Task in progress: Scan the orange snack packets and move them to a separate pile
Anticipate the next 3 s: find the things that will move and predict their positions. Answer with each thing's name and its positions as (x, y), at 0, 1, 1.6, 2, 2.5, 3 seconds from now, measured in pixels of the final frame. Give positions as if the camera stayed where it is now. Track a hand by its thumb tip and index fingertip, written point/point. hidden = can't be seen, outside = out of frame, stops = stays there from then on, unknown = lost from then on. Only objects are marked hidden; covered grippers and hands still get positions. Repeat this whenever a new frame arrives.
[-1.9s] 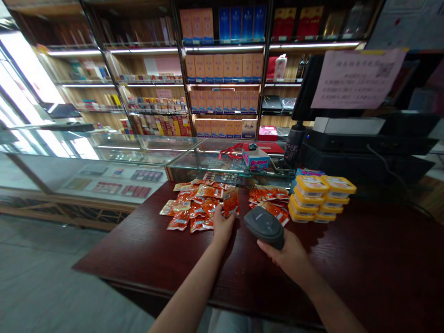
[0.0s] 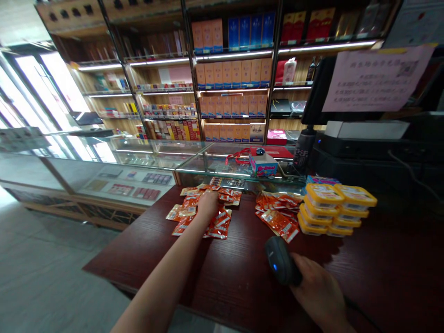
dark gray barcode scanner: (281, 261) (268, 241) (265, 241) (276, 259) stops
orange snack packet: (210, 196) (232, 213) (232, 212) (235, 213) (275, 195) (275, 201)
left hand: (217, 200)/(220, 201) (234, 218)/(222, 204) (233, 217)/(225, 209) (235, 214)/(228, 207) (275, 191)/(274, 193) (269, 195)/(271, 194)
right hand: (296, 273)/(287, 260) (257, 258)/(261, 256) (257, 257)/(258, 249) (292, 271)/(283, 258) stops

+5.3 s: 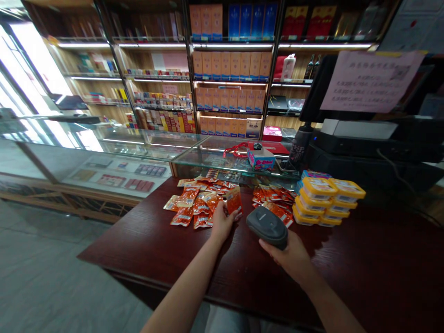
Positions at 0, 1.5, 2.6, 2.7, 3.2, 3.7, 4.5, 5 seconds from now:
dark gray barcode scanner: (268, 227) (276, 250) (275, 254) (275, 253) (272, 247) (261, 220) (261, 221) (275, 245)
orange snack packet: (233, 200) (275, 216) stops
orange snack packet: hidden (206, 202) (209, 203) (210, 202) (216, 199) (226, 200) (227, 201) (239, 207)
left hand: (238, 210)/(230, 210) (236, 204)/(238, 200) (219, 206)/(202, 204) (219, 207)/(204, 204) (215, 200)/(210, 201) (221, 203)/(219, 202) (221, 203)/(220, 202) (234, 204)/(233, 205)
right hand: (261, 241)/(260, 231) (291, 261)/(282, 248) (290, 263)/(280, 250) (290, 263)/(280, 251) (283, 258)/(275, 245) (249, 233)/(256, 236) (253, 235)/(254, 228) (290, 253)/(282, 240)

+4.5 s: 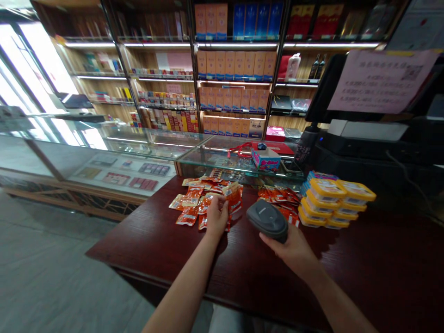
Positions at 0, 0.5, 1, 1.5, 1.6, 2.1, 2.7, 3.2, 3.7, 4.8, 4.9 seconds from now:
dark gray barcode scanner: (268, 221) (282, 246) (291, 243) (291, 244) (292, 244) (288, 244) (283, 233) (274, 228) hidden (290, 245) (291, 246)
orange snack packet: (233, 201) (245, 207) (284, 214) (285, 213) (285, 213) (285, 213) (285, 213) hidden hidden hidden hidden
orange snack packet: hidden hidden (228, 216) (228, 216) (228, 216) (228, 212) (231, 208) (234, 207) (234, 205) (277, 210) (277, 210)
left hand: (226, 203)/(226, 201) (240, 204)/(239, 205) (272, 213)/(273, 212) (227, 208)/(220, 207) (228, 210)/(220, 210) (234, 216)/(222, 214) (233, 209)/(230, 202) (237, 212)/(232, 201) (238, 211)/(233, 202) (274, 208)/(274, 212) (269, 207)/(271, 209)
right hand: (261, 236)/(261, 228) (297, 254)/(289, 241) (304, 253)/(298, 240) (301, 252)/(297, 240) (301, 252)/(297, 241) (300, 253)/(294, 241) (281, 245)/(280, 234) (263, 241)/(271, 245) unknown

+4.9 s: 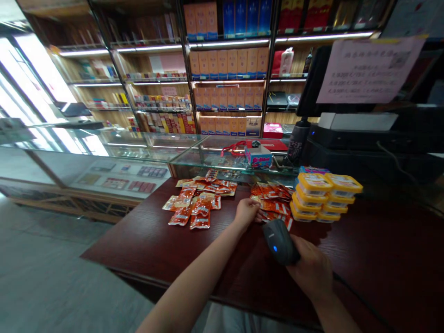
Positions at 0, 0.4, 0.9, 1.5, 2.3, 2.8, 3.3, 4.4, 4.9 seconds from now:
dark gray barcode scanner: (280, 242) (280, 245) (275, 241) (254, 227) (267, 239) (269, 240) stops
orange snack packet: (201, 207) (200, 204) (199, 199) (222, 203) (228, 201) (263, 186) stops
left hand: (259, 205)/(261, 206) (205, 205)/(199, 204) (209, 203)/(210, 201) (226, 208)/(224, 201) (230, 203)/(224, 202) (261, 187)/(261, 189) (254, 186)/(255, 190) (223, 206)/(225, 209) (226, 205)/(223, 201)
right hand: (291, 252)/(285, 239) (290, 252)/(286, 240) (286, 252)/(280, 237) (244, 240)/(246, 229) (278, 250)/(271, 238) (281, 249)/(274, 237) (282, 250)/(276, 238) (282, 250)/(275, 238) (276, 248)/(271, 234)

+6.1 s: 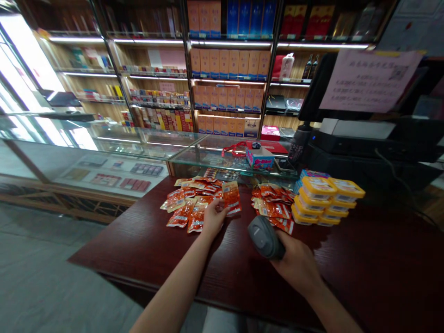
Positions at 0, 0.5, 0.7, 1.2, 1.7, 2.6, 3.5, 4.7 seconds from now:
dark gray barcode scanner: (266, 238) (274, 240) (275, 238) (278, 241) (275, 241) (275, 242) (268, 234) (272, 244)
orange snack packet: (230, 198) (254, 194) (270, 189) (269, 191) (269, 191) (269, 191) (269, 191) hidden
orange snack packet: hidden hidden (231, 190) (231, 190) (233, 187) (230, 204) (223, 196) (273, 210)
left hand: (230, 208)/(228, 204) (252, 196)/(248, 196) (268, 189)/(265, 189) (250, 190)/(253, 187) (232, 193)/(234, 195) (229, 210)/(221, 197) (227, 202)/(226, 197) (251, 208)/(253, 207)
right hand: (271, 249)/(268, 238) (285, 249)/(279, 237) (286, 249)/(281, 237) (287, 250)/(282, 238) (286, 250)/(281, 238) (286, 252)/(281, 240) (260, 247)/(261, 245) (284, 254)/(278, 242)

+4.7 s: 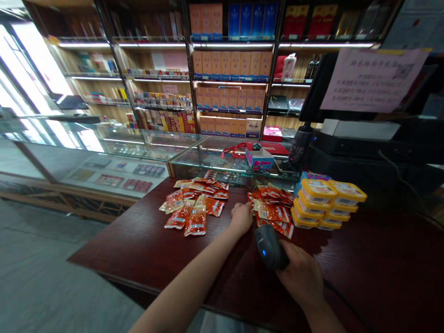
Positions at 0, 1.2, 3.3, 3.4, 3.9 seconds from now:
dark gray barcode scanner: (270, 248) (270, 250) (256, 230) (255, 234) (265, 245)
orange snack packet: (212, 206) (200, 199) (222, 198) (221, 197) (245, 199)
left hand: (250, 210)/(252, 210) (201, 196)/(203, 200) (224, 207)/(216, 207) (224, 206)/(216, 206) (246, 202)/(239, 201)
right hand: (282, 259)/(276, 246) (282, 259)/(276, 247) (246, 241)/(247, 233) (253, 247)/(251, 235) (276, 254)/(271, 242)

